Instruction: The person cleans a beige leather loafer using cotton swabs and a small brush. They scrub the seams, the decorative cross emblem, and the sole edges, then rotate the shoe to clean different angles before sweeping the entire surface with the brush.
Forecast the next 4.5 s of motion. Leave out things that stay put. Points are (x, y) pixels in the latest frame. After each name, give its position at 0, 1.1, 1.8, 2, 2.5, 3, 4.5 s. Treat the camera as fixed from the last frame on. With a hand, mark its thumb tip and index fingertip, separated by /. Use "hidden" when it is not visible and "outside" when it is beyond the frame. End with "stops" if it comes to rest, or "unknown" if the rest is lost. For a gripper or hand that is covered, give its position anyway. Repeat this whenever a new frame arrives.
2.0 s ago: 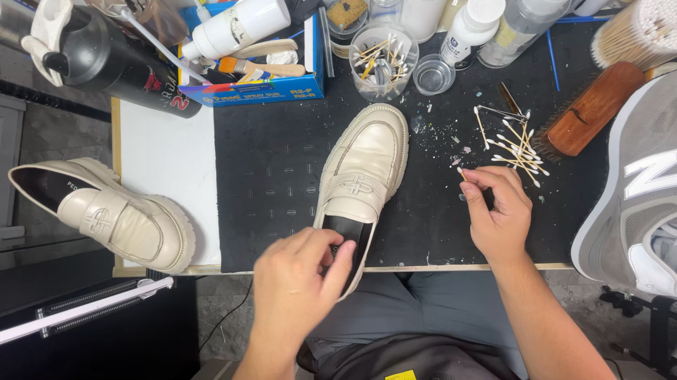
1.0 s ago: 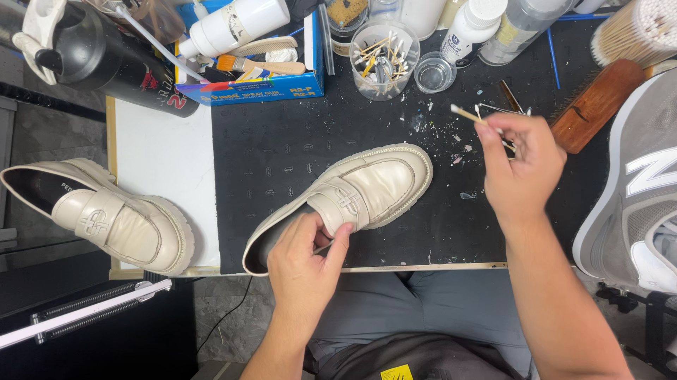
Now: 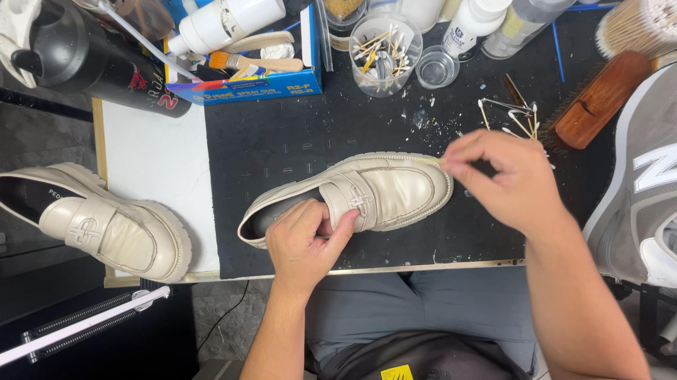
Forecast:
wooden cotton swab: (444, 161) (430, 188) (406, 170) (388, 170) (429, 192) (434, 207) (457, 73)
left hand: (356, 214)/(327, 228) (354, 211)/(324, 228) (354, 210)/(323, 229) (354, 212)/(324, 229) (354, 209)/(325, 228) (343, 200)/(333, 218) (363, 222)/(348, 205)
right hand: (451, 167)/(453, 163) (440, 195)/(426, 182) (420, 179)/(413, 169) (402, 186)/(397, 174) (439, 202)/(434, 191) (446, 220)/(438, 204) (459, 72)/(460, 71)

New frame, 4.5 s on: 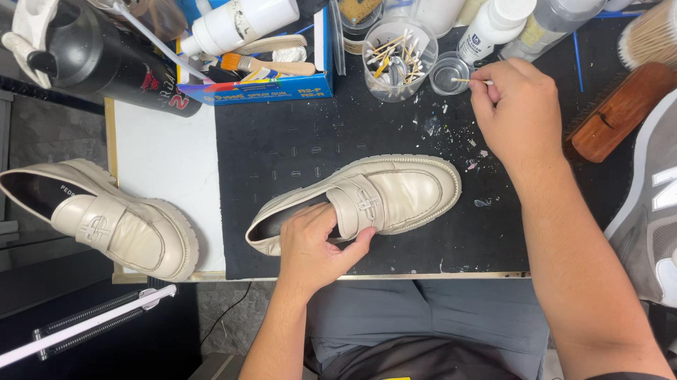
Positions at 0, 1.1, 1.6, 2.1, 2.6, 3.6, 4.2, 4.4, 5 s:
wooden cotton swab: (472, 81) (393, 207) (394, 207) (397, 206) (397, 206) (398, 214) (412, 215) (493, 192) (498, 152)
left hand: (371, 232)/(357, 215) (371, 233)/(340, 234) (372, 233)/(345, 229) (373, 233)/(346, 230) (374, 232)/(345, 232) (373, 232)/(348, 228) (373, 234)/(349, 227) (366, 226)/(356, 212) (369, 224)/(362, 211)
right hand: (474, 80)/(476, 79) (385, 212)/(395, 206) (378, 209)/(396, 207) (381, 208)/(401, 207) (380, 208)/(399, 207) (380, 210)/(396, 210) (399, 210)/(409, 209) (488, 184)/(500, 188) (497, 162)/(497, 144)

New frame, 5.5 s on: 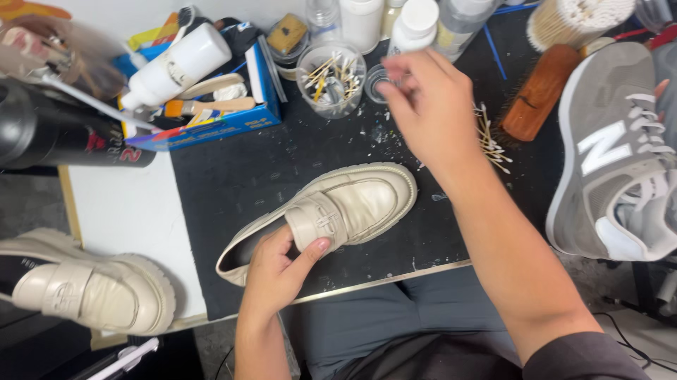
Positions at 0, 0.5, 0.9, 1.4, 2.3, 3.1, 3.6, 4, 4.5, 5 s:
beige leather loafer: (319, 217) (322, 220) (318, 220) (293, 213) (307, 215) (312, 208) (309, 207) stops
wooden cotton swab: (405, 116) (359, 76) stops
wooden cotton swab: hidden (490, 169) (487, 171) (433, 176) (397, 158) (371, 164) (370, 174) (388, 129) (397, 88) (388, 124)
left hand: (327, 242)/(324, 226) (325, 228)/(323, 221) (320, 227)/(319, 217) (318, 251)/(310, 234) (314, 238)/(317, 217) (319, 217)/(309, 194) (316, 212)/(309, 188) (313, 226)/(304, 197) (311, 223)/(311, 220) (309, 220)/(306, 223)
right hand: (383, 86)/(390, 65) (496, 177)/(502, 174) (489, 185)/(492, 172) (435, 178)/(433, 175) (406, 155)/(410, 152) (375, 164)/(385, 159) (376, 173)/(386, 166) (399, 127)/(409, 128) (399, 85)/(404, 87) (397, 125)/(404, 121)

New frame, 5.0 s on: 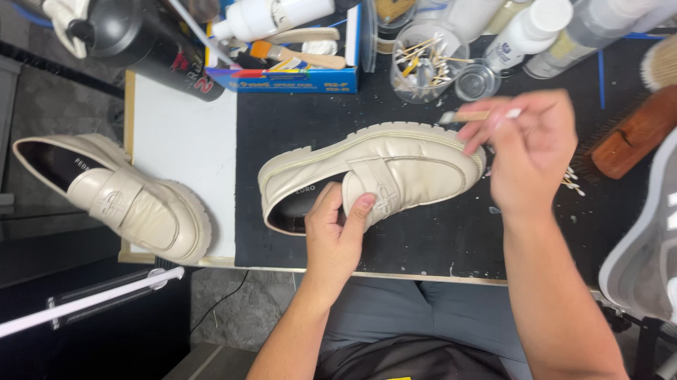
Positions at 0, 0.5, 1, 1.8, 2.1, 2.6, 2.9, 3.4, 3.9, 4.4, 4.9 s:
wooden cotton swab: (481, 115) (405, 188) (402, 184) (402, 181) (399, 182) (403, 186) (515, 97) (497, 83) (411, 197) (404, 203) (400, 211)
left hand: (371, 194)/(363, 196) (370, 194)/(368, 189) (369, 190)/(366, 188) (369, 190)/(367, 186) (369, 192)/(370, 187) (367, 189)/(369, 182) (367, 186)/(372, 181) (366, 184)/(370, 179) (365, 180)/(368, 174) stops
right hand: (491, 117)/(501, 116) (405, 193)/(419, 179) (401, 187)/(414, 175) (406, 184)/(416, 174) (402, 185)/(409, 171) (403, 187)/(412, 175) (515, 95)/(530, 97) (497, 82)/(510, 84) (414, 202)/(426, 192) (401, 203)/(414, 198) (395, 211)/(416, 214)

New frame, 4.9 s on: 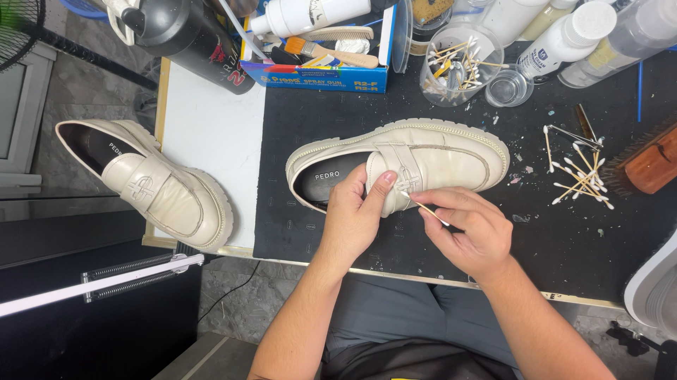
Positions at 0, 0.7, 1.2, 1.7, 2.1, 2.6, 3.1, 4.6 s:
wooden cotton swab: (425, 209) (427, 206) (419, 181) (401, 179) (415, 168) (410, 183) (421, 181) (513, 118)
right hand: (419, 209)/(442, 213) (423, 206)/(439, 200) (418, 186)/(429, 173) (405, 181)/(406, 171) (415, 171)/(420, 158) (416, 182)/(416, 172) (420, 179)/(428, 171) (514, 115)/(516, 119)

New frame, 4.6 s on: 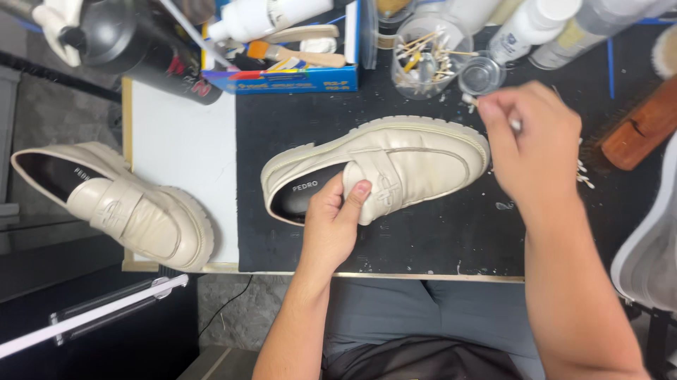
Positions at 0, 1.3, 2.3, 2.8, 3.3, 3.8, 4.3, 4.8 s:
wooden cotton swab: (491, 111) (398, 180) (396, 176) (394, 187) (395, 178) (395, 188) (405, 205) (400, 211)
right hand: (491, 108)/(493, 111) (398, 185)/(404, 177) (399, 178)/(404, 174) (401, 188)/(403, 184) (400, 179)/(404, 176) (402, 189)/(403, 185) (393, 201)/(401, 200) (389, 209)/(395, 205)

